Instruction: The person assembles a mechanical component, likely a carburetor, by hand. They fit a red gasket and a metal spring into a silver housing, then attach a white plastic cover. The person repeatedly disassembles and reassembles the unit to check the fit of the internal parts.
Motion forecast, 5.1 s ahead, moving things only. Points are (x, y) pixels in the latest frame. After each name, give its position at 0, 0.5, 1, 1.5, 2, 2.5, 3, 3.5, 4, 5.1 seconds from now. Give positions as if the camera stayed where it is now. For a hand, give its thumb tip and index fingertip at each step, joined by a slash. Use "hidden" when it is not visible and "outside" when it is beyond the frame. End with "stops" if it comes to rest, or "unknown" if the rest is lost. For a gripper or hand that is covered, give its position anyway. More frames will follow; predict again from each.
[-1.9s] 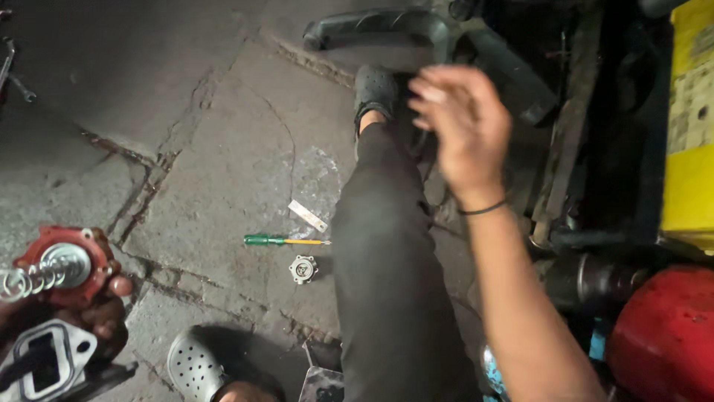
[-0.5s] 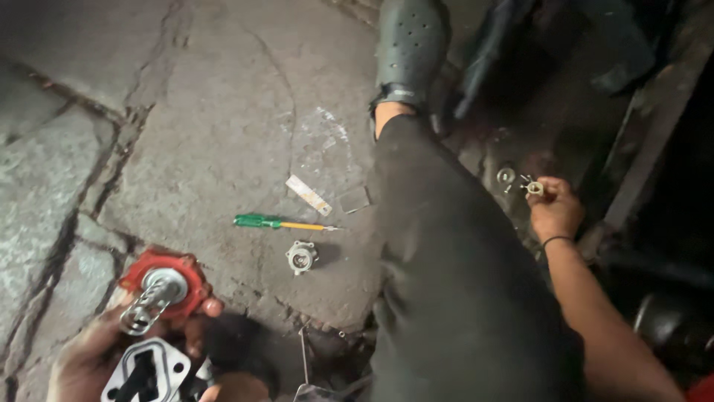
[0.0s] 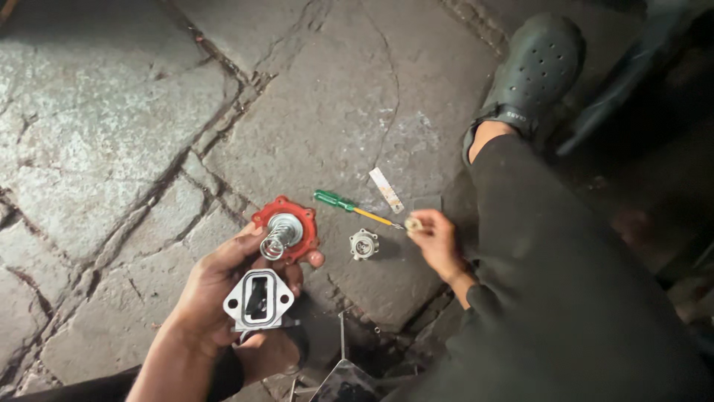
red diaphragm gasket: (286, 228) (279, 225) (334, 207) (331, 210) (327, 205) (319, 210) (322, 208) (317, 206) (313, 206) (305, 207)
metal coil spring: (277, 241) (270, 237) (326, 215) (323, 218) (320, 214) (311, 220) (310, 217) (304, 218) (299, 218) (290, 218)
silver metal housing: (259, 300) (252, 297) (303, 267) (302, 271) (300, 266) (289, 272) (290, 269) (285, 267) (281, 267) (275, 263)
small cream plastic cap: (414, 224) (374, 205) stops
bunch of small screws: (613, 234) (613, 234) (613, 234) (606, 235) (617, 235) (633, 252) (650, 272) hidden hidden hidden
left hand: (258, 229)/(295, 222) (252, 224)/(293, 225) (311, 204)/(343, 207) (311, 207)/(341, 211) (308, 204)/(332, 212) (297, 208)/(329, 220) (299, 204)/(332, 213) (295, 206)/(329, 213) (292, 205)/(331, 204) (287, 198)/(321, 205)
right hand: (410, 230)/(412, 216) (442, 224)/(441, 210) (614, 238)/(636, 227) (582, 234)/(614, 224) (608, 231)/(616, 227) (612, 236)/(617, 235) (658, 254)/(658, 260) (619, 246)/(623, 250) (605, 240)/(616, 245) (599, 256)/(608, 262)

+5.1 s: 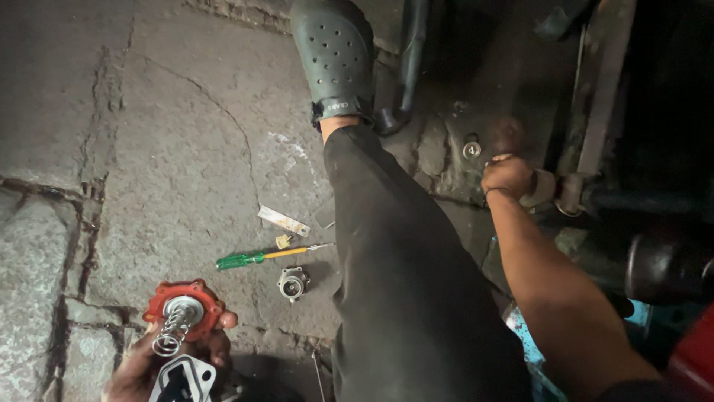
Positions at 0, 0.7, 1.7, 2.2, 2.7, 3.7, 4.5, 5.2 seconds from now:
red diaphragm gasket: (184, 310) (195, 305) (193, 309) (191, 311) (200, 305) (173, 323) (148, 347) (151, 346)
metal coil spring: (174, 332) (187, 325) (187, 327) (183, 329) (192, 325) (171, 340) (149, 362) (154, 357)
silver metal housing: (182, 384) (195, 382) (192, 387) (190, 389) (197, 384) (181, 401) outside outside
round metal cup washer: (472, 150) (472, 150) (472, 150) (472, 150) (471, 152) hidden (280, 237) (276, 252)
bunch of small screws: hidden hidden hidden (506, 156) hidden hidden hidden (283, 255)
left hand: (153, 320)/(205, 295) (165, 320)/(215, 287) (161, 323)/(210, 295) (159, 325)/(211, 296) (167, 318)/(220, 296) (147, 338)/(189, 314) (121, 362)/(156, 334) (125, 361)/(160, 328)
right hand: (489, 164)/(498, 165) (492, 162)/(499, 165) (494, 137)/(498, 136) (511, 132)/(507, 137) (472, 149)/(485, 133) (365, 199)/(373, 189) (302, 217)/(306, 212) (318, 228)/(303, 225)

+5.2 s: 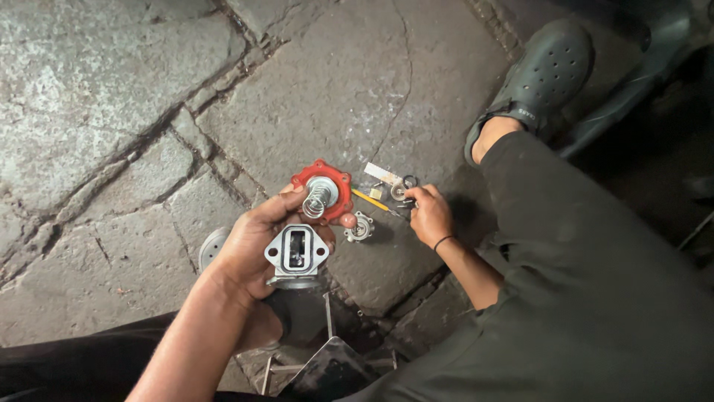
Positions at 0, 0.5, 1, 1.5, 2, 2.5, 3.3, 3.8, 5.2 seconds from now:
red diaphragm gasket: (321, 191) (321, 194) (319, 191) (312, 189) (302, 191) (294, 183) (293, 172) (285, 176) (283, 168)
metal coil spring: (317, 201) (316, 202) (320, 197) (317, 190) (316, 191) (308, 183) (304, 174) (299, 178) (297, 173)
silver metal housing: (297, 252) (296, 252) (302, 249) (292, 257) (286, 259) (277, 262) (279, 259) (282, 265) (287, 266)
bunch of small screws: (406, 205) (408, 223) stops
left hand: (302, 186)/(332, 183) (301, 188)/(331, 183) (299, 186)/(330, 181) (280, 181)/(328, 187) (266, 165)/(327, 178) (285, 192)/(324, 178) (271, 182)/(317, 173) (278, 191)/(310, 180) (287, 198)/(311, 179)
right hand: (417, 207)/(409, 195) (450, 213)/(443, 203) (454, 211)/(453, 199) (705, 128)/(703, 101) (328, 156)/(294, 130) (319, 152)/(294, 131) (322, 167)/(295, 130) (307, 170)/(285, 136) (311, 168)/(295, 130)

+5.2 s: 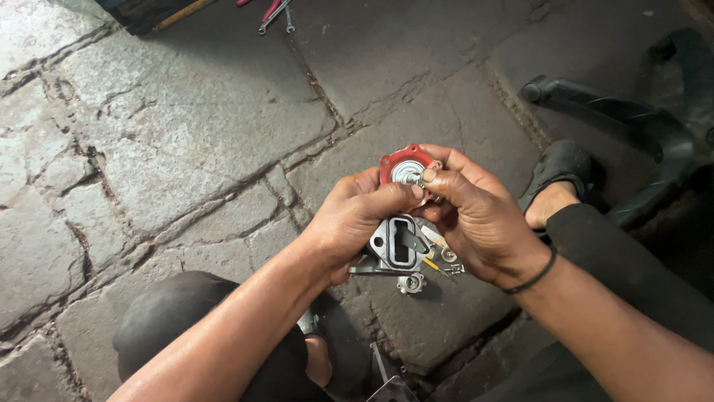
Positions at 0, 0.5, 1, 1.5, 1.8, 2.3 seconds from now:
red diaphragm gasket: (408, 175) (411, 176) (411, 176) (419, 189) stops
left hand: (416, 190)/(426, 186) (416, 189)/(424, 185) (420, 191)/(433, 186) (430, 193)/(439, 189) (426, 189)/(435, 186) (390, 163)/(430, 190)
right hand: (431, 176)/(413, 156) (428, 173)/(413, 157) (433, 174)/(415, 160) (447, 167)/(417, 174) (438, 169)/(420, 172) (436, 164)/(418, 168)

